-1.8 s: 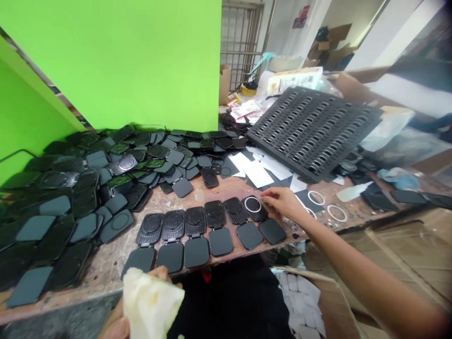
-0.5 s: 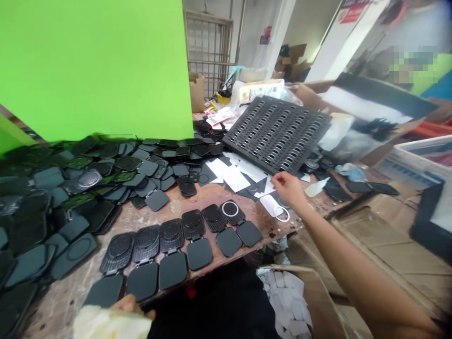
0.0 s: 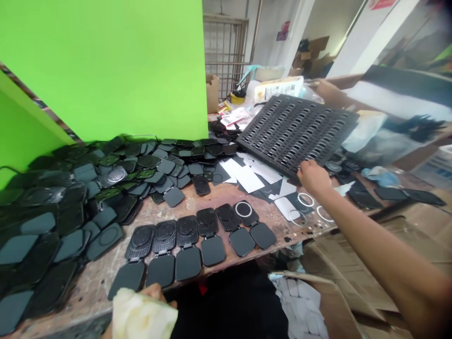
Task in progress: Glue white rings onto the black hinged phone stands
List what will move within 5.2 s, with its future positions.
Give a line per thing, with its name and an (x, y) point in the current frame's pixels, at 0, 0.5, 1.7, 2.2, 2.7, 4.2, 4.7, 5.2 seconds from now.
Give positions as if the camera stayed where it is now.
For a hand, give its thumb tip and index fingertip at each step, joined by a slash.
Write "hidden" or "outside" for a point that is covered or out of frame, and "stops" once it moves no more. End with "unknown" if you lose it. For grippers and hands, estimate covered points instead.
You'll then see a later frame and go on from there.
white ring: hidden (260, 189) (226, 214) stops
white ring: hidden hidden hidden hidden (261, 183) (206, 220) stops
right hand: (300, 171)/(301, 171) (262, 184)/(265, 183) (237, 207)/(234, 211) (303, 168)/(301, 170) (265, 176)/(268, 178) (251, 185)/(250, 186) (304, 167)/(304, 166) (267, 173)/(269, 172)

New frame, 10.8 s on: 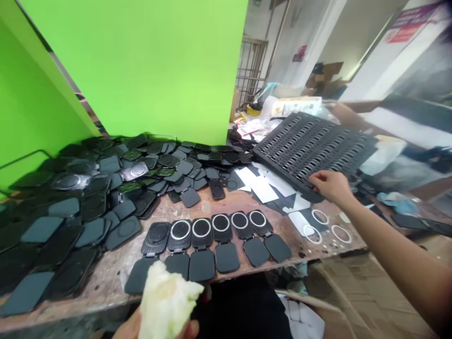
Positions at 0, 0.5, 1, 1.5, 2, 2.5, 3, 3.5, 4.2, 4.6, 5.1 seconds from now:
partly eaten pale green fruit: hidden (133, 290) (70, 284) (93, 261) (92, 262) (90, 263) (96, 251) (105, 247) (103, 252) outside outside

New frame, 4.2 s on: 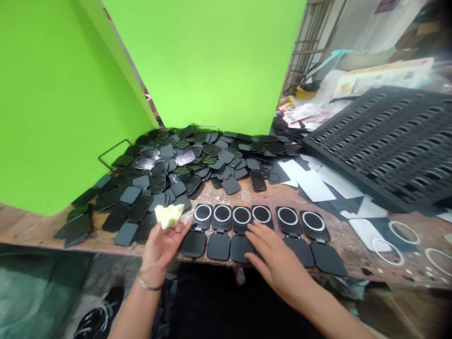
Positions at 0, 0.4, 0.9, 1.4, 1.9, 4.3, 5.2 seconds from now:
partly eaten pale green fruit: (169, 216) (111, 233) (96, 245) (96, 231) (110, 226) (111, 232) (106, 247)
left hand: (163, 220)/(169, 218) (95, 247)/(116, 239) (80, 258)/(100, 250) (85, 240)/(103, 232) (101, 233)/(110, 227) (93, 243)/(117, 228) (82, 257)/(113, 241)
right hand: (250, 252)/(244, 233) (191, 237)/(188, 225) (177, 212)/(170, 208) (161, 199)/(148, 199) (159, 178)/(156, 179) (154, 168)/(153, 160) (85, 238)/(55, 256)

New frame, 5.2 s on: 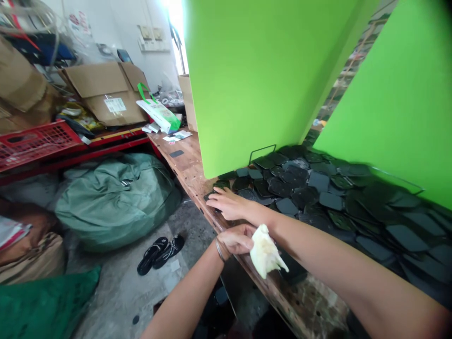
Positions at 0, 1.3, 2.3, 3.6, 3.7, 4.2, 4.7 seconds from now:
partly eaten pale green fruit: (266, 252) (269, 231) (271, 230) (270, 225) (272, 229) (287, 232) (293, 229)
left hand: (250, 247)/(265, 246) (259, 231)/(268, 223) (261, 228)/(267, 220) (260, 227)/(266, 220) (263, 230)/(268, 222) (282, 238)/(279, 240) (290, 235)/(284, 232)
right hand: (224, 208)/(206, 207) (327, 271)/(325, 257) (303, 220)/(286, 208) (294, 228)/(289, 214) (301, 219)/(293, 206) (331, 191)/(324, 182) (367, 207)/(354, 194)

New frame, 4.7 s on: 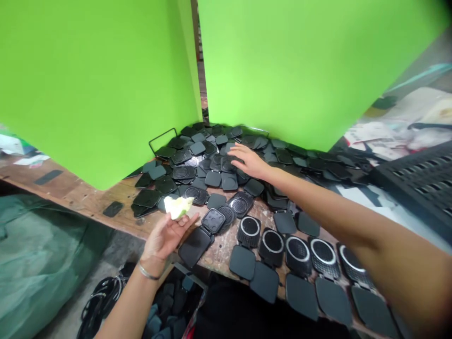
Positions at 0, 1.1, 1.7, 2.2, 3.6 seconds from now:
black hinged phone stand: hidden hidden hidden (268, 190) (341, 225)
right hand: (233, 163)/(227, 156) (287, 173)/(282, 170) (287, 184)/(280, 179) (277, 181)/(263, 174) (354, 232)/(342, 218)

